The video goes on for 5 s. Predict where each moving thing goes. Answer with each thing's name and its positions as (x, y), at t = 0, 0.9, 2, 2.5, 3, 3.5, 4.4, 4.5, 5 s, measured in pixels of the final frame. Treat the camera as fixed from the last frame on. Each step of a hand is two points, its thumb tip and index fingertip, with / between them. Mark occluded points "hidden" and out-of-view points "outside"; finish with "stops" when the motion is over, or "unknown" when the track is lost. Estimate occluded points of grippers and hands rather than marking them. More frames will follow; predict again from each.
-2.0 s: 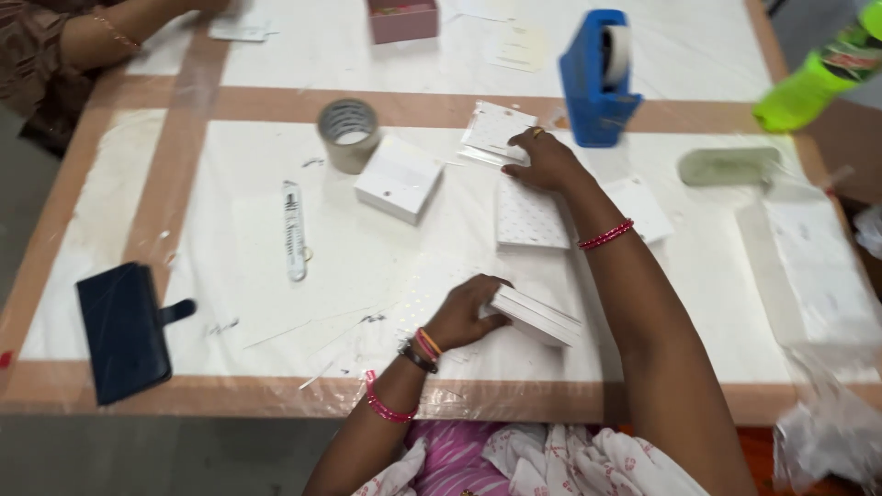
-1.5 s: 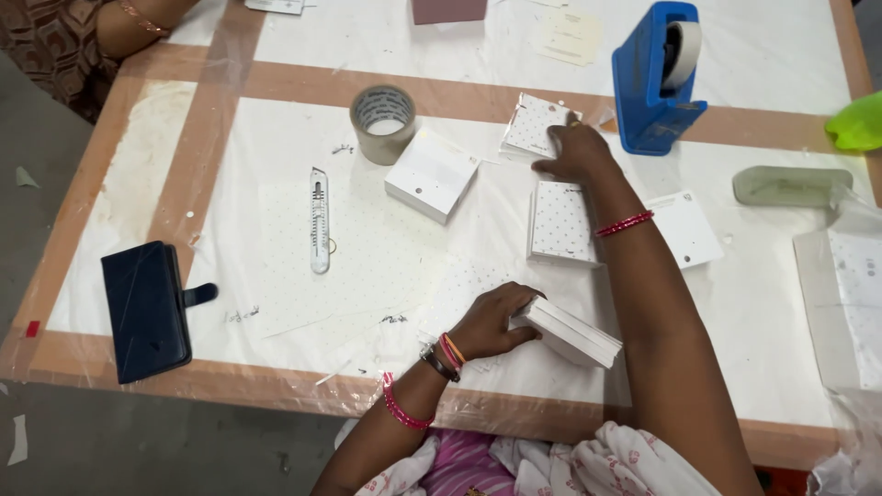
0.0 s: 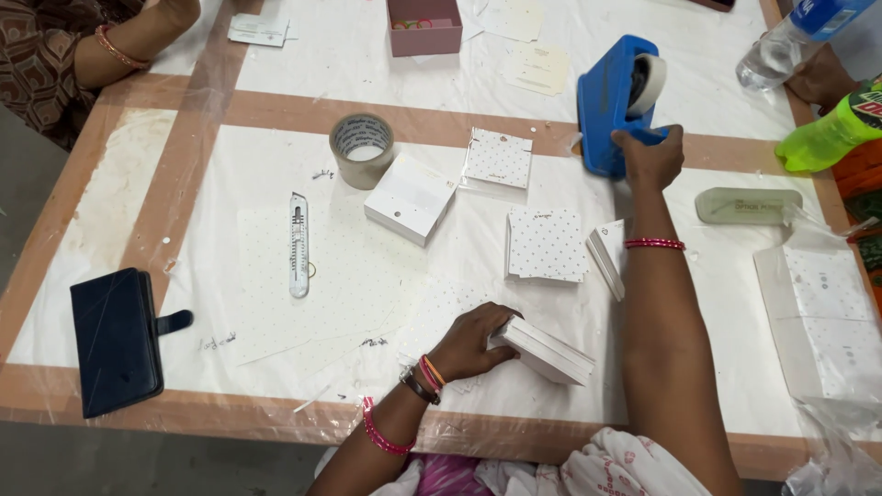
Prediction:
blue tape dispenser: (620, 107) (564, 111) stops
right hand: (612, 132)/(654, 132) (660, 255)/(736, 209) (619, 284)/(659, 274) (603, 279)/(641, 251) (615, 277)/(650, 256) (614, 278)/(631, 265) (684, 293)/(758, 254) (613, 284)/(633, 262) (570, 301)/(584, 315)

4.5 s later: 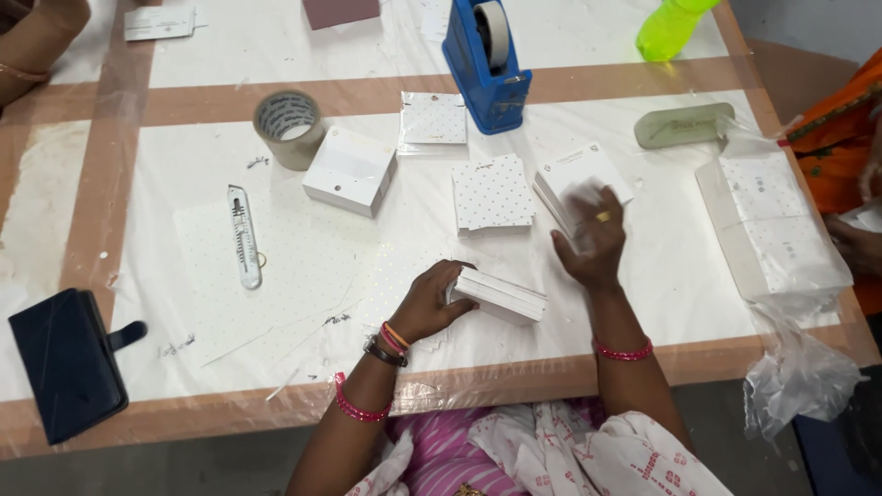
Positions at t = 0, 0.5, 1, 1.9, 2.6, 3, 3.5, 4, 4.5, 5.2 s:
left hand: (475, 306)/(471, 271) (475, 308)/(472, 272) (476, 311)/(471, 273) (475, 309)/(472, 270) (475, 310)/(471, 274) (475, 305)/(466, 252) (473, 297)/(466, 244) (468, 298)/(455, 239) stops
right hand: (555, 229)/(570, 205) (519, 253)/(533, 264) (517, 263)/(520, 245) (522, 270)/(521, 255) (530, 281)/(518, 260) (559, 313)/(496, 280) (535, 290)/(507, 253) (542, 257)/(558, 199) (544, 235)/(628, 177) (557, 239)/(627, 183)

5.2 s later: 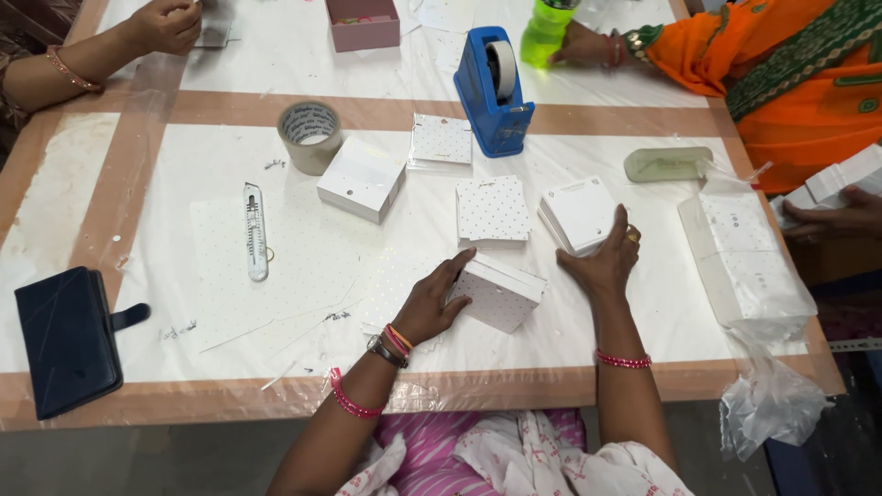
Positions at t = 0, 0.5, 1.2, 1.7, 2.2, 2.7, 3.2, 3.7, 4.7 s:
thick stack of white cards: (580, 216) (578, 213) (576, 216) (578, 216) (611, 261) (629, 283) (633, 281) (655, 213) (367, 164)
right hand: (559, 255)/(627, 207) (561, 252)/(621, 206) (576, 222)/(605, 205) (582, 223)/(594, 204) (608, 281)/(647, 242) (617, 305)/(668, 275) (653, 305)/(664, 251) (666, 232)/(690, 190) (384, 156)/(395, 149)

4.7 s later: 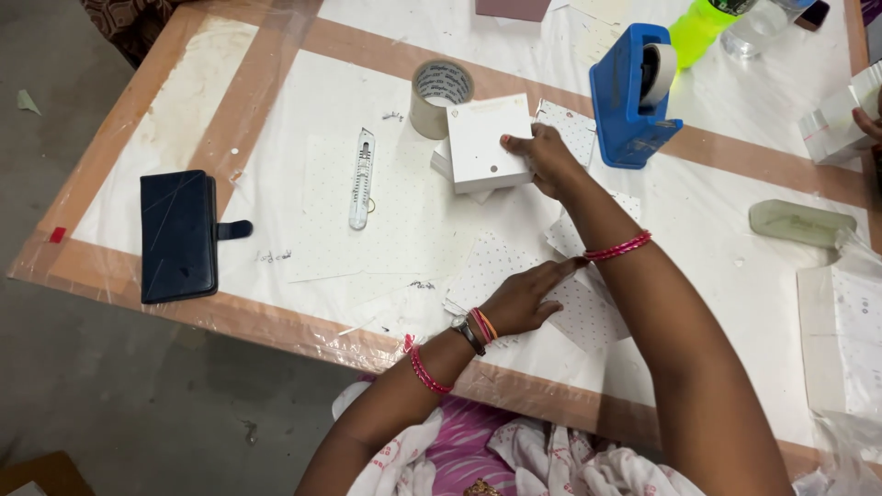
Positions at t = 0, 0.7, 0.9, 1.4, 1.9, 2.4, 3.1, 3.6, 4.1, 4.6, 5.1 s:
thick stack of dotted cards: (590, 306) (602, 308) (600, 308) (603, 314) (594, 307) (595, 308) (600, 312) (604, 315) stops
left hand: (560, 308)/(582, 257) (562, 311)/(587, 256) (562, 311)/(586, 254) (562, 314)/(578, 262) (558, 309)/(573, 256) (563, 311)/(577, 258) (567, 316)/(584, 271) stops
right hand: (505, 137)/(514, 131) (598, 151)/(634, 110) (722, 135)/(796, 99) (683, 343)/(641, 297) (594, 326)/(608, 305) (636, 326)/(603, 300) (656, 307)/(608, 300) (633, 312)/(598, 296) (626, 316)/(598, 293) (622, 324)/(595, 292) (627, 317)/(602, 289)

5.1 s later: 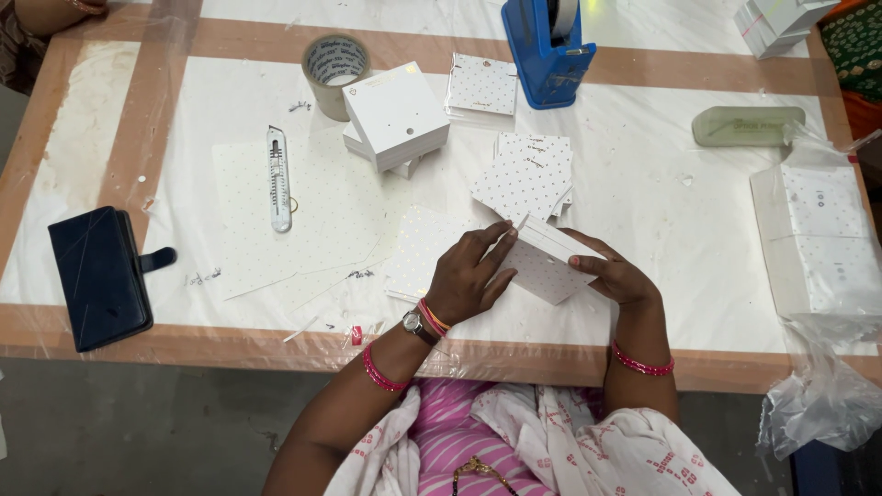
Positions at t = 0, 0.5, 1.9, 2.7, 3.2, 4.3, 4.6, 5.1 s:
single dotted card: hidden hidden (471, 229) (442, 255) (450, 261) (424, 252) stops
left hand: (512, 271)/(513, 230) (510, 269)/(509, 240) (430, 220)/(436, 217) (404, 232)/(402, 225) (431, 246)/(432, 236) (515, 273)/(502, 220) (485, 212)/(446, 161) (515, 185)/(481, 158)
right hand: (574, 260)/(551, 236) (574, 260)/(552, 234) (577, 277)/(559, 235) (587, 252)/(558, 231) (583, 247)/(559, 231) (562, 274)/(553, 247) stops

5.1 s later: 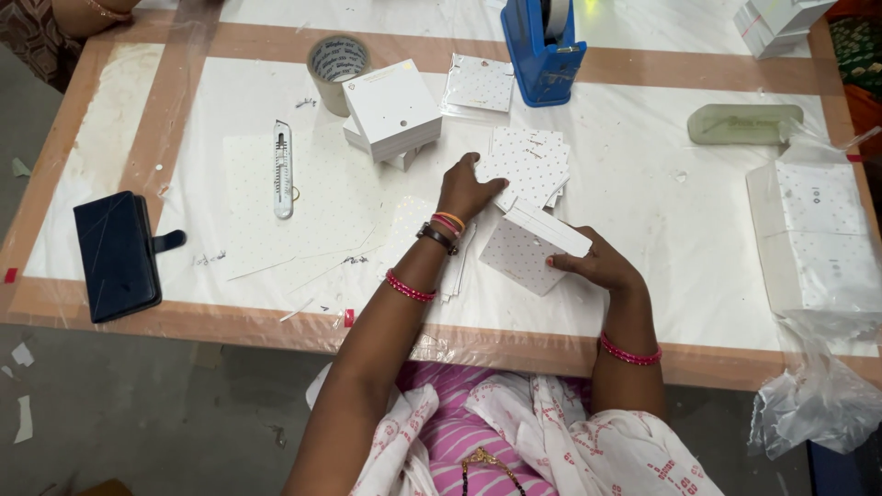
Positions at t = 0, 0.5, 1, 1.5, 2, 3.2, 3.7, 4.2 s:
single dotted card: hidden hidden hidden hidden hidden (507, 270) (415, 265) (378, 243)
left hand: (506, 182)/(474, 156) (510, 171)/(489, 166) (482, 226)/(485, 189) (491, 250)/(487, 203) (489, 253)/(490, 208) (482, 253)/(485, 241) (408, 210)/(423, 209) (364, 194)/(373, 182)
right hand: (551, 263)/(550, 240) (551, 249)/(557, 224) (544, 257)/(542, 233) (543, 258)/(538, 234) (564, 246)/(542, 223) (546, 260)/(540, 225) (552, 262)/(543, 227) (556, 258)/(547, 227)

